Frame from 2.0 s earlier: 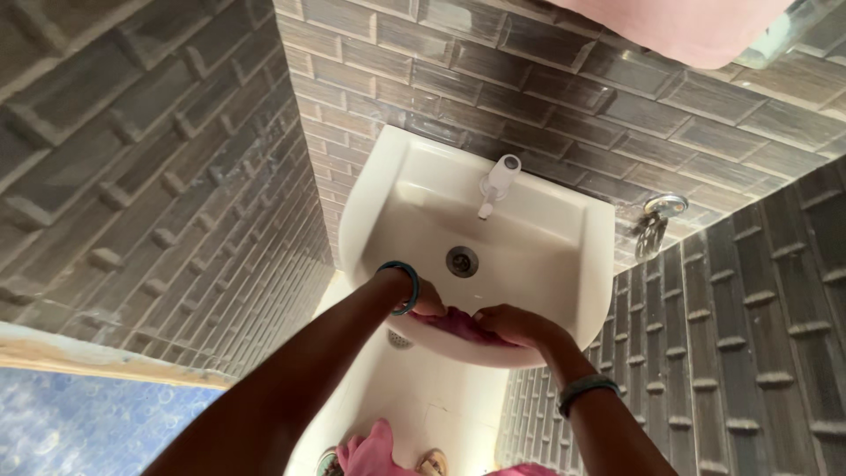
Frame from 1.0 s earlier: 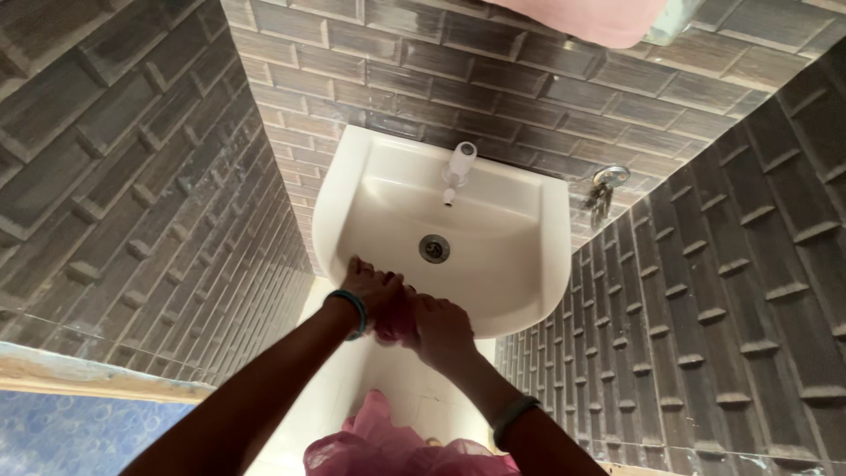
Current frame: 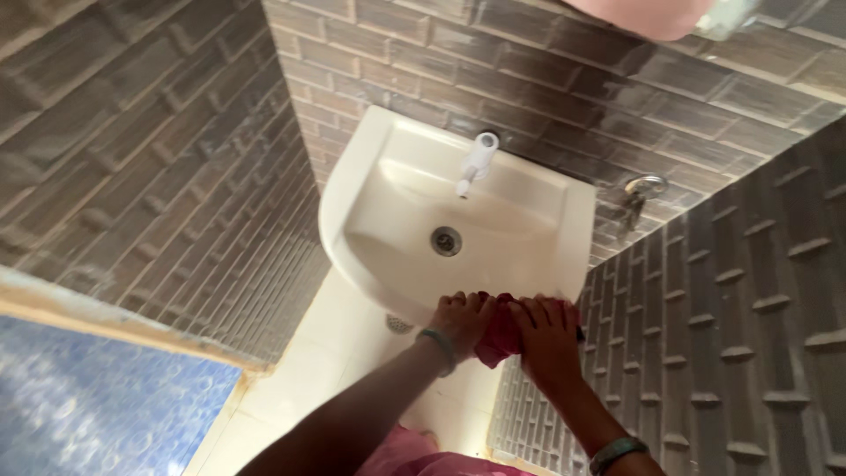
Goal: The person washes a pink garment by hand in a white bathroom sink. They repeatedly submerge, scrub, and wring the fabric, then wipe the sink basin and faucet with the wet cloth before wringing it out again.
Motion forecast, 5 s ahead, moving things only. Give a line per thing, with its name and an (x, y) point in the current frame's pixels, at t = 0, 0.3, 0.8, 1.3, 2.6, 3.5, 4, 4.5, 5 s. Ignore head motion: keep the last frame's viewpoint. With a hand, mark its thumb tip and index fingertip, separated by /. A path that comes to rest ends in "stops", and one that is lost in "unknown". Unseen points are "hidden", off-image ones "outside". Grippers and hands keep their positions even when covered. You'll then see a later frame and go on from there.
magenta pink cloth: (500, 328) (430, 311) (360, 271) (455, 319) (620, 354) hidden hidden hidden hidden
left hand: (477, 353)/(489, 301) (415, 296)/(427, 271) (354, 249)/(366, 229) (430, 322)/(429, 283) (520, 349)/(543, 307) unknown
right hand: (525, 333)/(513, 302) (454, 349)/(457, 292) (374, 308)/(382, 257) (469, 330)/(462, 295) (627, 404)/(654, 278) unknown

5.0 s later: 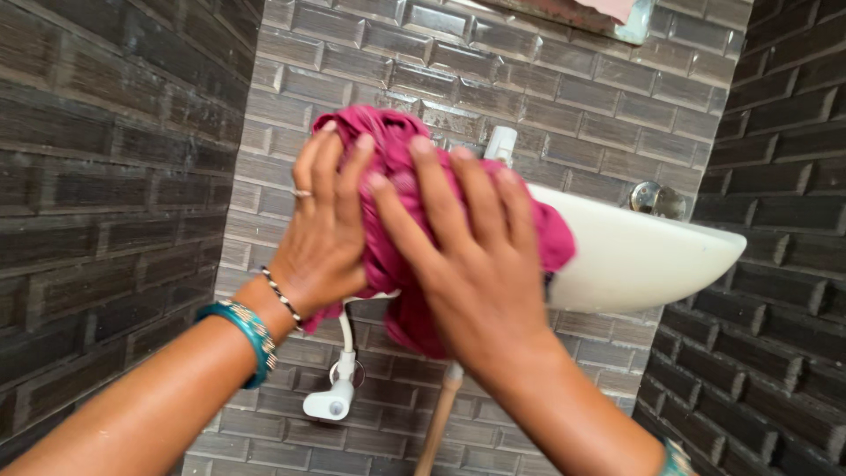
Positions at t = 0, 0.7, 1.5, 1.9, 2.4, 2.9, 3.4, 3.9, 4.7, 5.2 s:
magenta pink cloth: (403, 218) (700, 227) (695, 190) (685, 286) (641, 206) (485, 225) (340, 201) (311, 216) (474, 254) (518, 257)
left hand: (396, 226)/(363, 136) (682, 273)/(781, 230) (752, 260)/(750, 229) (722, 240)/(740, 217) (571, 199)/(709, 157) (424, 241)/(432, 179) (401, 239)/(348, 198) (378, 198)/(340, 179) (481, 281)/(474, 253) (511, 287)/(500, 261)
right hand: (416, 238)/(388, 177) (649, 282)/(744, 226) (665, 259)/(671, 256) (619, 244)/(618, 261) (580, 215)/(594, 224) (495, 280)/(613, 204) (338, 188)/(304, 132) (295, 159)/(301, 119) (513, 291)/(464, 255) (563, 268)/(541, 239)

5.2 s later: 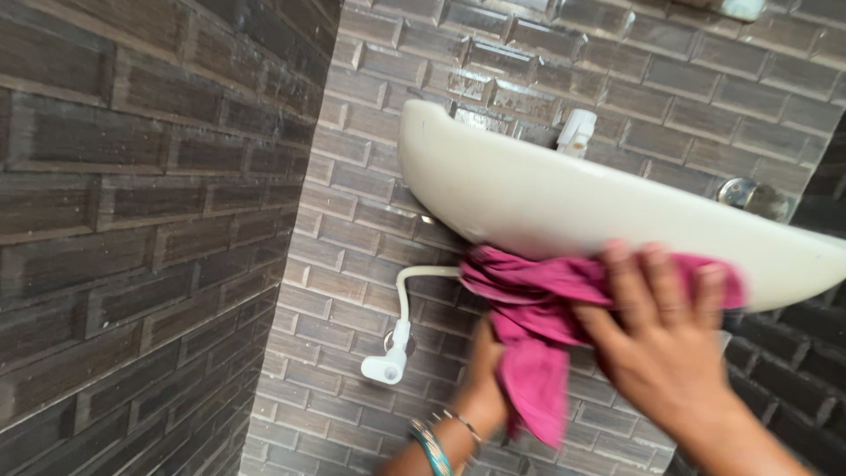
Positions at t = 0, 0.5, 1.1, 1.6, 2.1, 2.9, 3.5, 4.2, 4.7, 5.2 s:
magenta pink cloth: (549, 304) (426, 254) (391, 282) (383, 333) (377, 376) (388, 334) (378, 368) (422, 299) (534, 307) (497, 389)
left hand: (538, 331)/(529, 304) (404, 287)/(406, 242) (404, 306)/(394, 272) (383, 342)/(388, 333) (370, 373)/(368, 353) (391, 377)/(366, 340) (381, 374)/(375, 350) (393, 314)/(373, 273) (519, 300)/(524, 312) (486, 389)/(484, 384)
right hand: (592, 322)/(574, 291) (461, 272)/(466, 231) (396, 250)/(406, 236) (390, 311)/(382, 296) (400, 384)/(380, 352) (395, 333)/(418, 316) (381, 382)/(387, 364) (476, 344)/(491, 286) (555, 306)/(532, 295) (529, 372)/(523, 328)

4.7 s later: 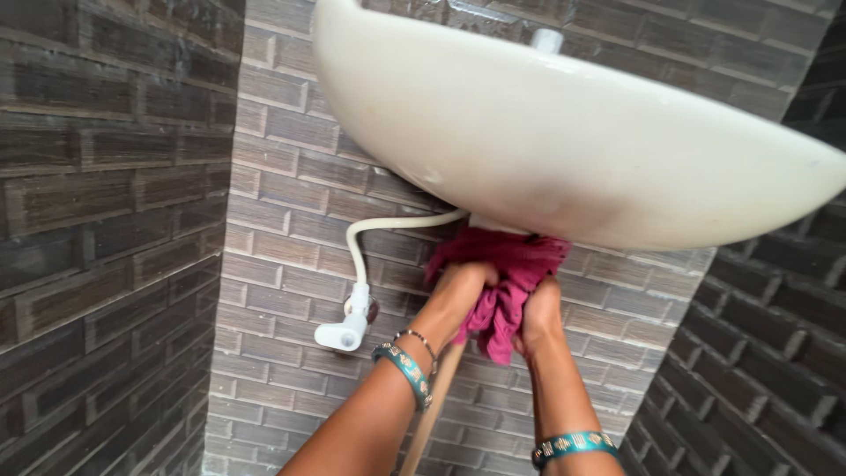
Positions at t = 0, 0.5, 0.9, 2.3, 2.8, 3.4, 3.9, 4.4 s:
magenta pink cloth: (505, 275) (455, 367) (529, 237) outside outside (419, 399) (413, 427) outside
left hand: (488, 268)/(493, 281) (444, 366)/(446, 359) (476, 234)/(482, 229) outside outside (426, 394)/(434, 372) (425, 418)/(433, 395) outside
right hand: (529, 273)/(504, 261) (489, 351)/(485, 303) (571, 241)/(700, 242) outside outside (441, 388)/(439, 358) (426, 419)/(440, 386) outside

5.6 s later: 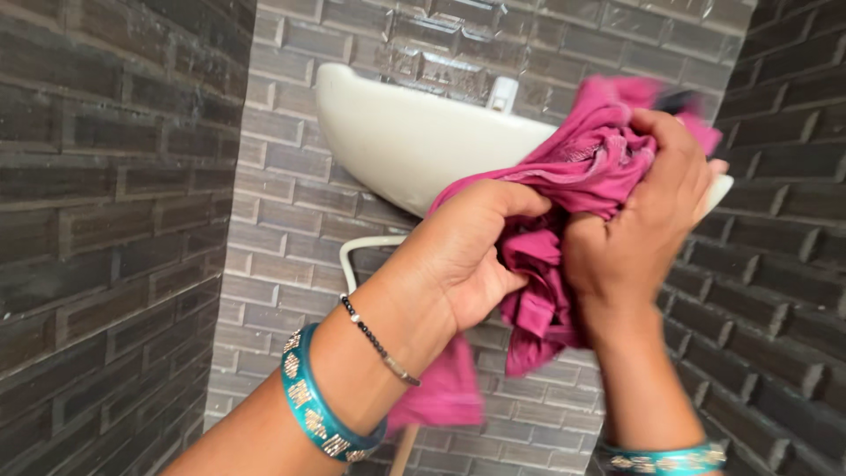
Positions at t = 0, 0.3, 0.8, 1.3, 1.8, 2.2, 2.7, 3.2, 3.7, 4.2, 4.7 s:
magenta pink cloth: (562, 205) (631, 230) (459, 216) (324, 194) (311, 141) (298, 156) (337, 137) (546, 177) (637, 184) (632, 262) (626, 265)
left hand: (543, 206)/(564, 192) (668, 214)/(678, 272) (479, 251)/(458, 291) (323, 199)/(308, 204) (314, 158)/(297, 125) (300, 161)/(322, 141) (348, 154)/(301, 129) (515, 228)/(523, 121) (634, 205)/(690, 169) (657, 199)/(668, 180) (634, 222)/(640, 208)
right hand: (598, 173)/(640, 132) (678, 177)/(701, 162) (486, 172)/(507, 142) (330, 101)/(351, 47) (273, 117)/(295, 54) (262, 122)/(270, 64) (298, 101)/(327, 94) (590, 184)/(606, 174) (694, 177)/(661, 172) (706, 161)/(656, 148) (676, 181)/(639, 163)

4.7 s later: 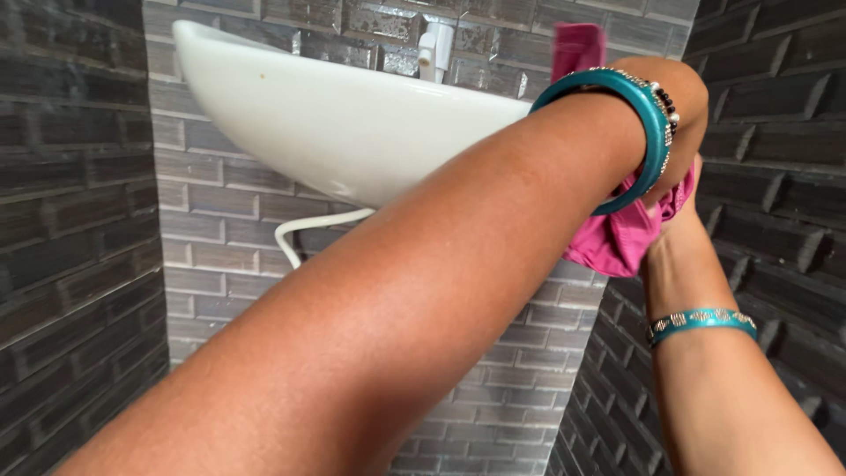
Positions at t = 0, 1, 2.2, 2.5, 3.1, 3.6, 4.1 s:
magenta pink cloth: (621, 231) (550, 206) (598, 251) (592, 240) (610, 237) (414, 173) (219, 130)
left hand: (626, 182)/(633, 161) (515, 187)/(602, 86) (604, 233)/(622, 180) (608, 227)/(627, 145) (621, 229)/(594, 162) (416, 146)/(418, 116) (254, 109)/(264, 31)
right hand: (680, 117)/(633, 98) (612, 170)/(575, 109) (605, 189)/(604, 167) (610, 171)/(604, 152) (707, 118)/(666, 123) (514, 79)/(518, 87) (216, 162)/(276, 22)

